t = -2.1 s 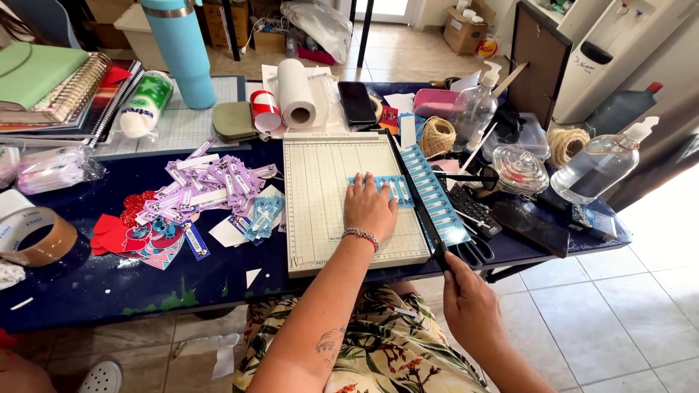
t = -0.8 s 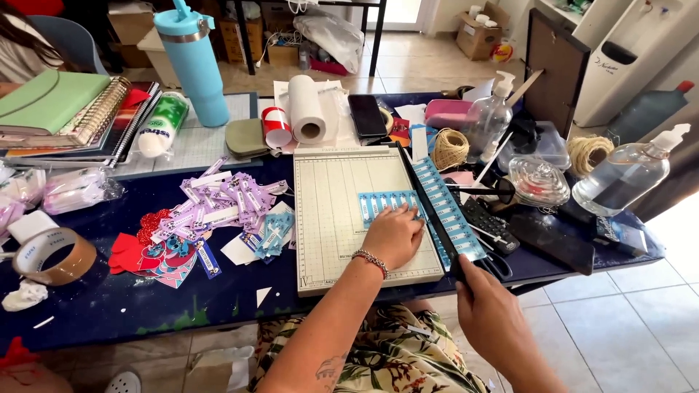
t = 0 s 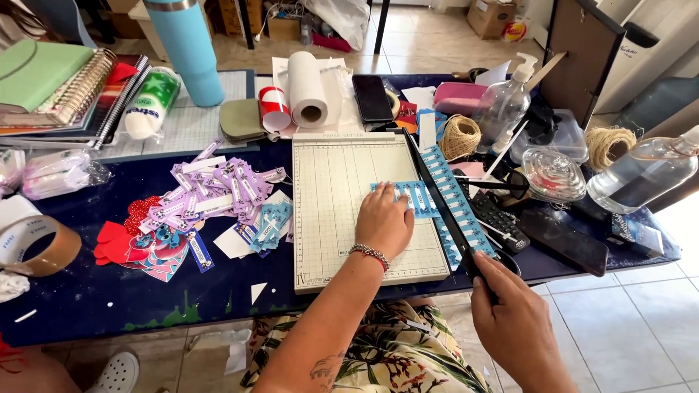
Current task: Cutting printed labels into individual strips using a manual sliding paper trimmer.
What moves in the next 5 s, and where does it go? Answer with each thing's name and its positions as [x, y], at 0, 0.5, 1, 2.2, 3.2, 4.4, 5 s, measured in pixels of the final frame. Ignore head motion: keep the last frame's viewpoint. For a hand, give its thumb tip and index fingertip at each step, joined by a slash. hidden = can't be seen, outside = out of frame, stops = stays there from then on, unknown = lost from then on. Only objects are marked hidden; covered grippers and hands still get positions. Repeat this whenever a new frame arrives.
left hand: [413, 210]/[405, 197] [415, 211]/[406, 196] [415, 210]/[406, 196] [418, 212]/[406, 204] [417, 213]/[417, 219] [416, 212]/[407, 196] [414, 212]/[408, 196]
right hand: [479, 285]/[475, 254] [475, 288]/[472, 258] [473, 289]/[471, 260] [466, 296]/[466, 265] [462, 291]/[463, 259] [475, 289]/[477, 254] [473, 295]/[475, 261]

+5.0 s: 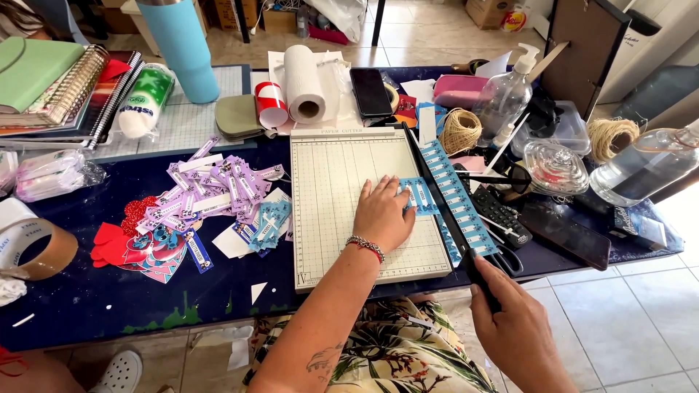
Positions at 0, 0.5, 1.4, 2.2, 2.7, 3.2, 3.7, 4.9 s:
black paper trimmer blade arm: [446, 215] [445, 216] [442, 234] [446, 214] stops
left hand: [415, 207]/[409, 192] [415, 208]/[409, 193] [416, 209]/[411, 196] [418, 207]/[412, 191] [417, 206]/[412, 190] [417, 207]/[413, 193] [414, 205]/[409, 182] [410, 216]/[438, 212]
right hand: [477, 291]/[479, 257] [476, 293]/[477, 259] [462, 309]/[466, 276] [480, 289]/[479, 257] [476, 291]/[475, 260] [470, 296]/[469, 266] [484, 284]/[482, 253] [469, 288]/[475, 257]

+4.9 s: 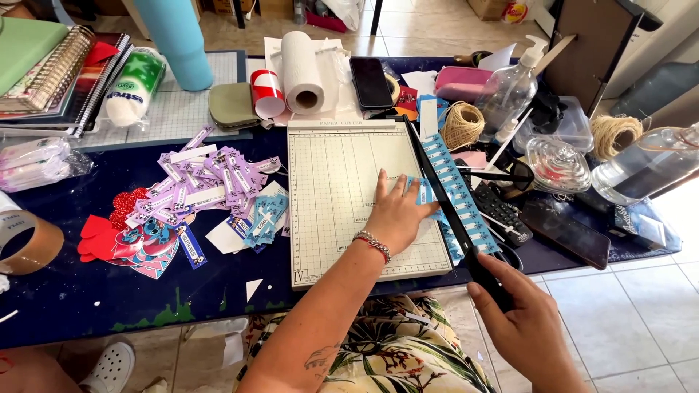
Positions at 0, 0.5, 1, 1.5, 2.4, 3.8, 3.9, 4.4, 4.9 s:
left hand: [411, 212]/[440, 208] [428, 205]/[418, 201] [428, 205]/[419, 200] [428, 204]/[418, 198] [426, 206]/[423, 198] [432, 205]/[425, 192] stops

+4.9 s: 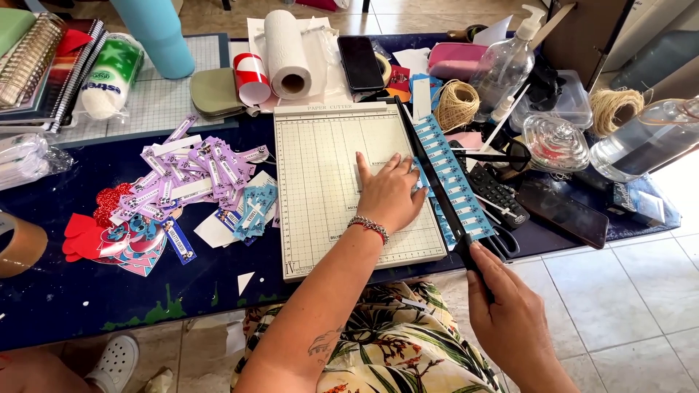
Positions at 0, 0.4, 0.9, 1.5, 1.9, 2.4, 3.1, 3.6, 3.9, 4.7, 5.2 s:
black paper trimmer blade arm: [439, 192] [440, 191] [441, 191] [439, 191] [438, 191] [438, 192] [435, 205] [446, 218] stops
bunch of cut blue label strips: hidden hidden hidden hidden hidden hidden hidden hidden hidden [455, 164] [427, 159]
left hand: [426, 189]/[419, 176] [425, 188]/[418, 174] [424, 190]/[419, 174] [423, 189]/[418, 174] [422, 190]/[418, 175] [423, 189]/[418, 174] [425, 189]/[418, 174] [427, 179]/[421, 154] [431, 180]/[421, 157] [427, 183]/[421, 166] [425, 171]/[411, 145]
right hand: [471, 278]/[472, 247] [472, 279]/[473, 245] [471, 279]/[472, 246] [472, 279]/[473, 246] [470, 281]/[471, 246] [468, 279]/[470, 246] [461, 289]/[462, 257] [456, 218]/[444, 138] [447, 209]/[428, 131] [452, 197]/[453, 148] [422, 201]/[419, 143]

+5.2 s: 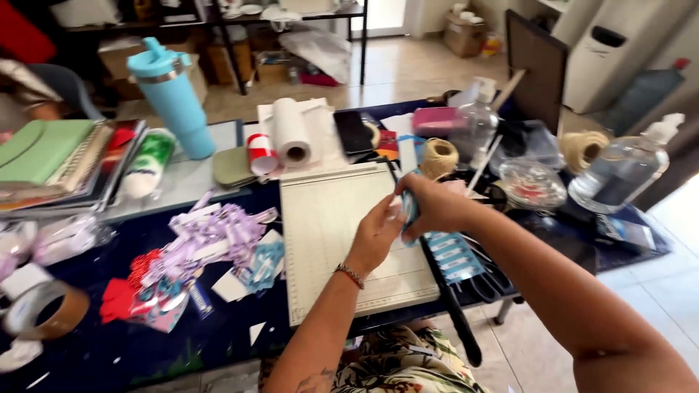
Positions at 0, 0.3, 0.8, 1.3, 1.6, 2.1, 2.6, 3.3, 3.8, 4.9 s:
bunch of cut blue label strips: [406, 207] [380, 214] [376, 215] [380, 213] [379, 214] [376, 214] [387, 223] [372, 213] [363, 212] [385, 230]
few cut blue label strips: hidden hidden hidden [422, 208] [419, 204] [436, 185] [408, 215] [413, 215] [411, 203] [385, 209]
left hand: [404, 217]/[393, 197] [385, 213]/[389, 204] [377, 204]/[385, 207] [383, 203]/[390, 206] [382, 203]/[388, 206] [385, 211]/[385, 206] [402, 217]/[400, 211] [390, 211]/[386, 201] [365, 201]/[371, 195] [390, 208]/[396, 207]
right hand: [405, 244]/[399, 194] [391, 232]/[373, 180] [430, 247]/[408, 201] [420, 236]/[418, 205] [421, 226]/[414, 198] [441, 194]/[429, 177] [411, 222]/[393, 198] [421, 217]/[418, 208] [432, 206]/[426, 195] [391, 215]/[377, 203]

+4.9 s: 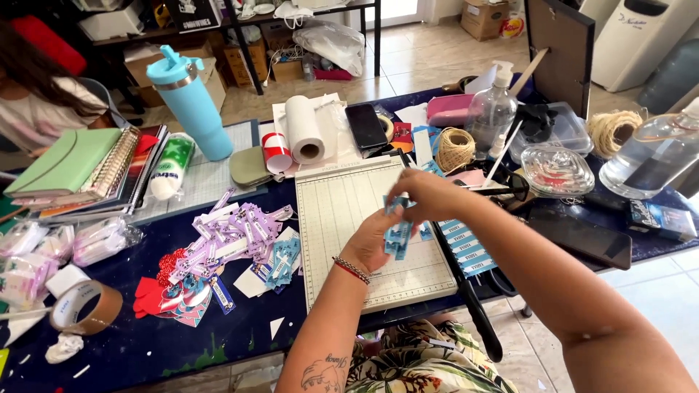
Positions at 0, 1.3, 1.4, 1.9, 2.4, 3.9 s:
bunch of cut blue label strips: [398, 229] [384, 223] [386, 222] [388, 217] stops
left hand: [402, 207]/[409, 205] [389, 211]/[395, 199] [390, 209]/[397, 197] [395, 203]/[401, 191] [393, 201]/[402, 192] [405, 215]/[404, 187]
right hand: [404, 214]/[388, 203] [466, 211]/[457, 195] [475, 244]/[461, 209] [454, 244]/[441, 178] [468, 215]/[442, 188] [399, 263]/[377, 182]

